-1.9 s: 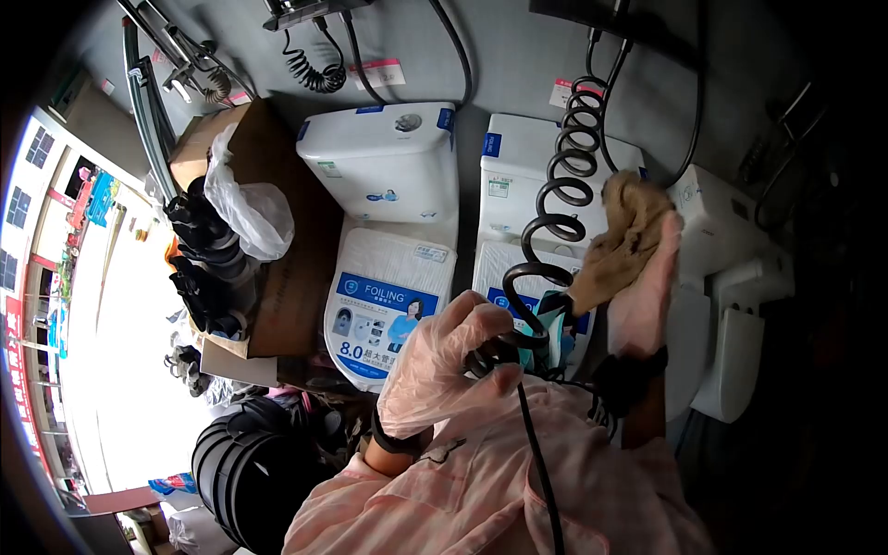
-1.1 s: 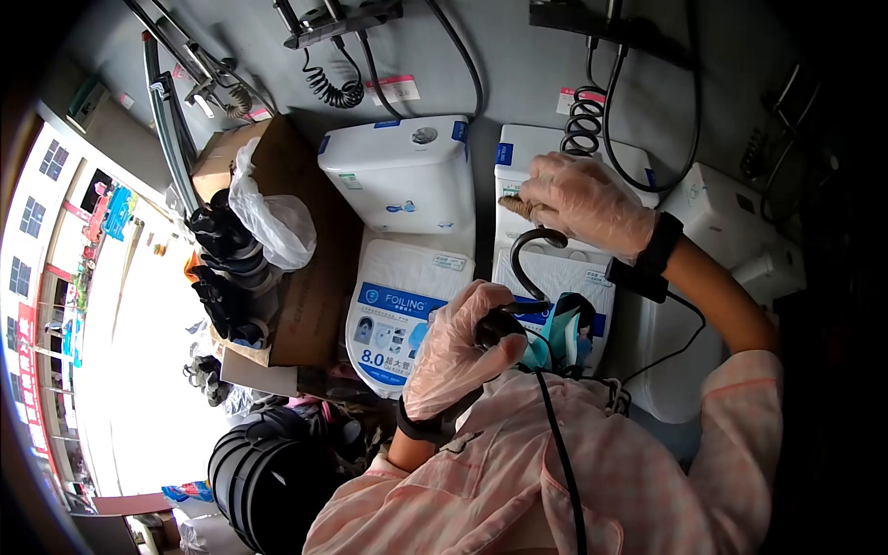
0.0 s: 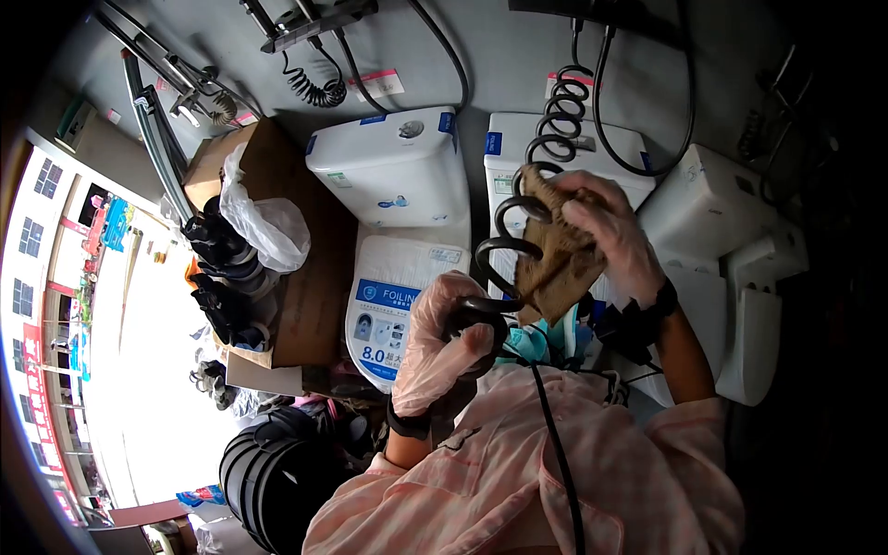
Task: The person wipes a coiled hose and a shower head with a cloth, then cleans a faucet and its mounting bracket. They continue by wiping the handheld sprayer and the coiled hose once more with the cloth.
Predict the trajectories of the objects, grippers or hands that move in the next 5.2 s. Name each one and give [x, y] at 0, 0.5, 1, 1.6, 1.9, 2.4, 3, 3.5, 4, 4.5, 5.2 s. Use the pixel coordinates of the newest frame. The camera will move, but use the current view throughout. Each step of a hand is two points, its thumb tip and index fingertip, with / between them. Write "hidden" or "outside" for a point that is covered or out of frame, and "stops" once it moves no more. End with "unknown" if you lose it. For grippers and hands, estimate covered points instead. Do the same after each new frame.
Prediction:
brown cloth: [558, 247] [553, 297] [534, 259] [608, 248] [545, 290] [540, 279] [537, 293] [562, 125] [524, 201] [532, 205] [622, 193]
black coiled hose with handheld sprayer: [520, 215] [522, 212] [530, 216] [546, 230] [512, 239] [516, 245] [509, 240] [520, 251] [522, 249] [525, 230] [565, 222]
left hand: [489, 324]/[479, 300] [498, 305]/[492, 284] [528, 258]/[509, 202] [520, 306]/[525, 266] [475, 339]/[481, 288] [484, 341]/[489, 289] [472, 317]/[472, 274] [509, 313]/[504, 261] [510, 304]/[511, 261] [523, 263]/[507, 216] [564, 270]/[567, 242]
right hand: [565, 202]/[552, 182] [565, 236]/[517, 220] [539, 243]/[541, 226] [611, 219]/[579, 201] [555, 260]/[521, 236] [533, 267]/[502, 249] [534, 257]/[512, 240] [567, 110]/[551, 55] [529, 217]/[533, 167] [553, 201]/[529, 188] [661, 178]/[627, 162]

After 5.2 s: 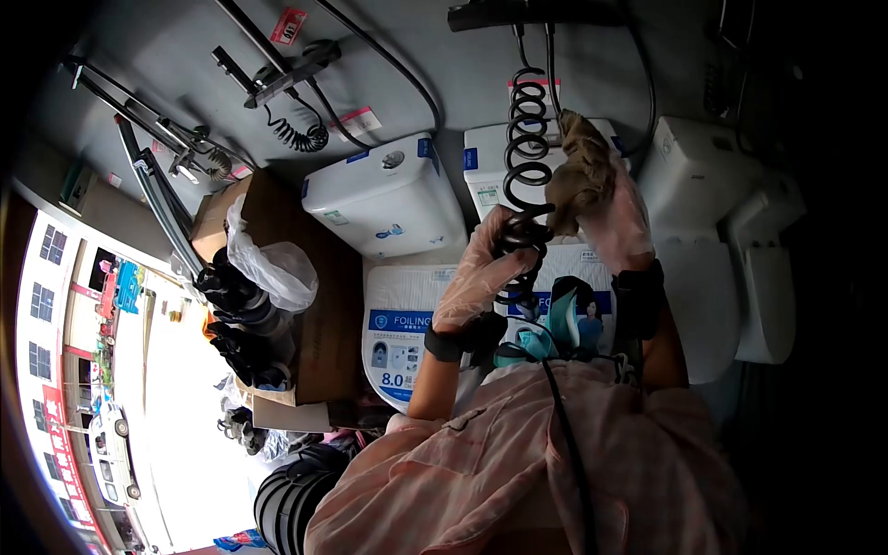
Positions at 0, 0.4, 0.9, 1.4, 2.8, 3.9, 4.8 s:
brown cloth: [580, 172] [515, 180] [509, 200] [555, 238] [515, 246] [494, 205] [500, 160]
black coiled hose with handheld sprayer: [524, 208] [506, 232] [487, 240] [506, 245] [492, 235] [481, 243] [486, 236]
left hand: [532, 251]/[532, 226] [515, 313]/[520, 277] [480, 329]/[493, 282] [481, 326]/[486, 292] [483, 297]/[471, 241] [464, 335]/[473, 292] [484, 323]/[488, 277]
right hand: [612, 149]/[579, 143] [535, 164]/[523, 156] [515, 190]/[504, 170] [575, 191]/[543, 195] [513, 200]/[491, 210] [495, 184]/[489, 193] [493, 173]/[490, 163]

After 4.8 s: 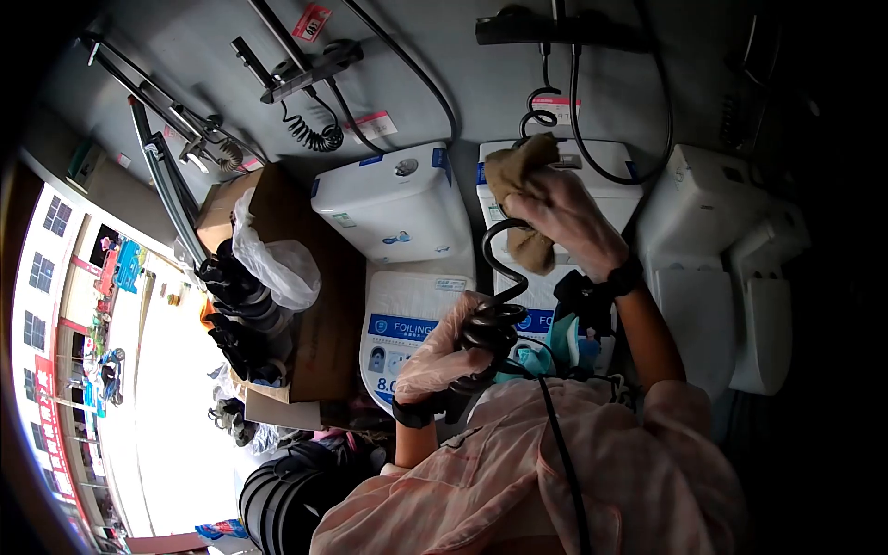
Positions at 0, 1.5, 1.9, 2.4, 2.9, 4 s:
brown cloth: [520, 187] [542, 183] [548, 185] [533, 218] [552, 238] [570, 228]
black coiled hose with handheld sprayer: [499, 264] [513, 257] [523, 258] [510, 261] [508, 255] [526, 220]
left hand: [491, 349]/[498, 304] [504, 364]/[510, 315] [516, 372]/[531, 328] [497, 369]/[506, 317] [496, 325]/[497, 276] [530, 245]/[530, 206]
right hand: [512, 200]/[509, 189] [552, 181]/[544, 153] [561, 165]/[541, 136] [534, 177]/[521, 185] [575, 190]/[548, 193] [582, 175]/[566, 190]

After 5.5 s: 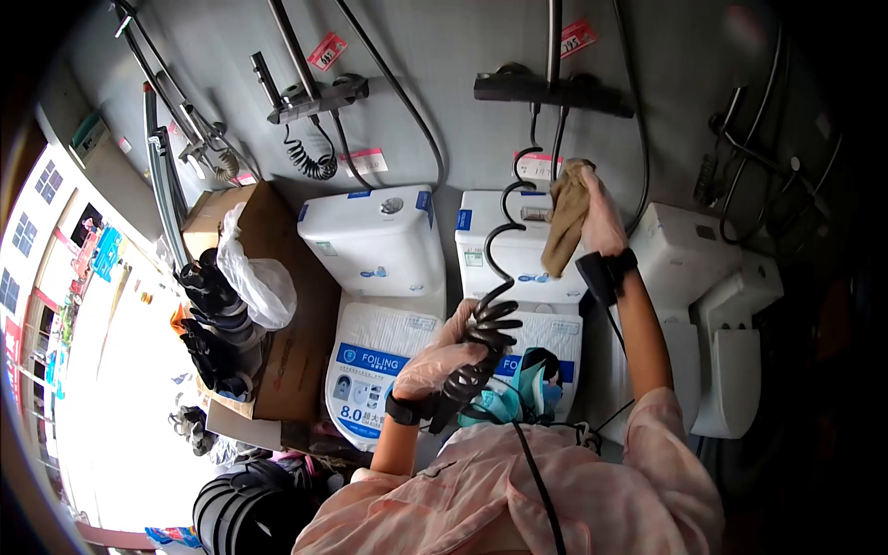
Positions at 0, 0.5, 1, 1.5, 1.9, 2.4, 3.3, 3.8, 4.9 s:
brown cloth: [566, 215] [527, 164] [526, 195] [537, 192] [548, 159] [540, 158] [571, 323] [551, 303] [544, 294]
black coiled hose with handheld sprayer: [495, 291] [507, 286] [510, 305] [508, 288] [504, 277] [504, 278] [543, 205] [568, 222] [494, 191]
left hand: [489, 350]/[496, 300] [505, 357]/[510, 310] [508, 351]/[515, 310] [499, 340]/[511, 296] [496, 315]/[508, 278] [494, 311]/[504, 277] [529, 175]/[556, 182] [578, 214]/[576, 203] [443, 178]/[447, 173]
right hand: [584, 165]/[561, 171] [530, 140]/[520, 149] [526, 166]/[512, 181] [531, 181]/[530, 182] [535, 117]/[543, 122] [530, 140]/[529, 145] [581, 307]/[574, 290] [553, 291]/[547, 300] [583, 260]/[552, 259]

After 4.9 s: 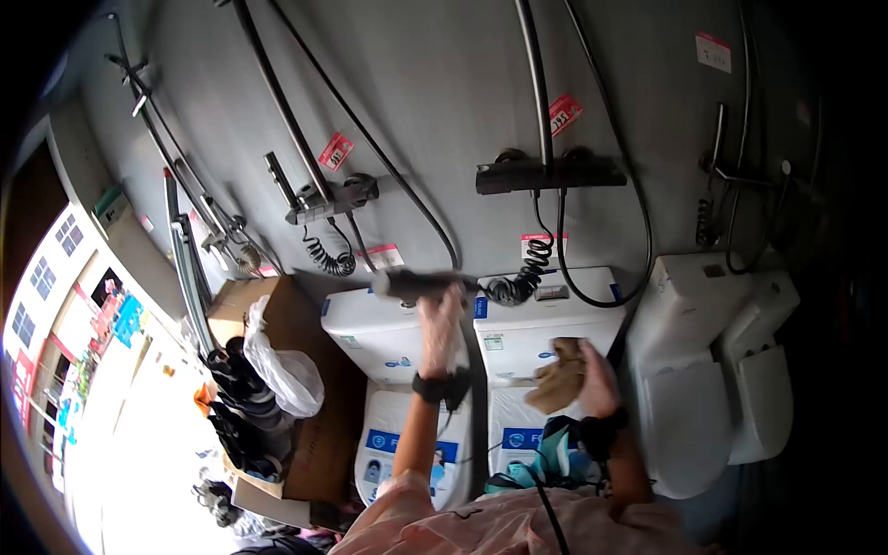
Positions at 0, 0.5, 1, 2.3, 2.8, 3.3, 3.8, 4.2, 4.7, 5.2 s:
brown cloth: [558, 376] [702, 455] [692, 436] [562, 144] [575, 145] [566, 153] [623, 170] [620, 144] [538, 262] [503, 201]
black coiled hose with handheld sprayer: [502, 289] [500, 233] [498, 227] [518, 242] stops
left hand: [454, 282]/[457, 276] [471, 146]/[466, 146] [470, 129]/[469, 131] [483, 163]/[470, 152] [482, 163]/[471, 157] [483, 163]/[473, 158] [482, 162]/[473, 157] [497, 184]/[462, 163] [547, 274]/[549, 225] [509, 202]/[485, 175]
right hand: [591, 339]/[563, 343] [731, 438]/[718, 432] [714, 422]/[706, 418] [565, 149]/[565, 144] [588, 150]/[591, 151] [572, 152]/[566, 153] [626, 140]/[620, 136] [647, 102]/[622, 88] [569, 231]/[549, 217] [584, 159]/[579, 143]

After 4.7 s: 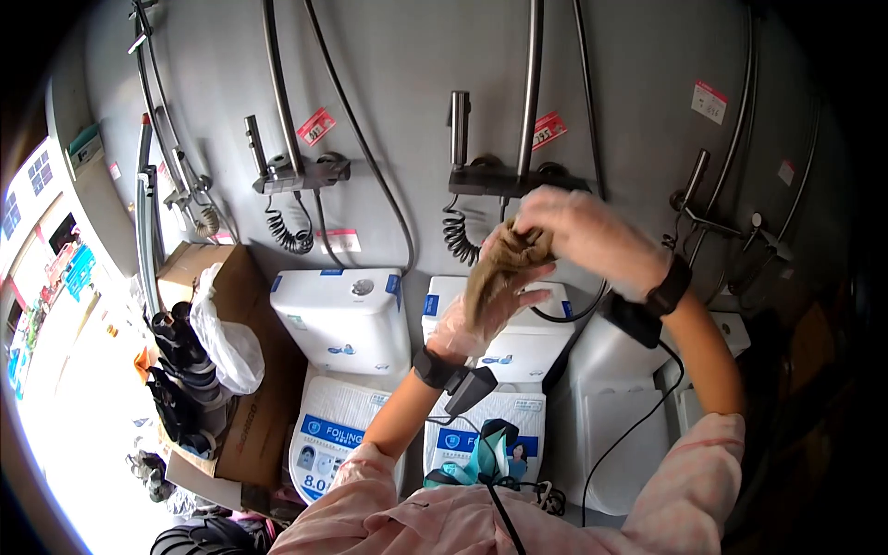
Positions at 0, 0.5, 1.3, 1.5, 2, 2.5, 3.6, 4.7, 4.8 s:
brown cloth: [505, 264] [477, 201] [504, 150] [504, 153] [504, 165] [353, 431] [343, 510] [196, 480] [200, 485]
left hand: [513, 277]/[520, 231] [483, 203]/[464, 173] [503, 153]/[505, 154] [502, 160]/[504, 160] [504, 172]/[507, 162] [349, 430]/[355, 431] [326, 510]/[328, 489] [195, 482]/[194, 464] [207, 497]/[197, 482]
right hand: [541, 239]/[523, 222] [564, 176]/[561, 160] [544, 216]/[554, 181] [545, 217]/[554, 181] [547, 216]/[553, 182] [556, 320]/[564, 290] [603, 431]/[599, 419] [400, 501]/[407, 486] [389, 504]/[398, 489]

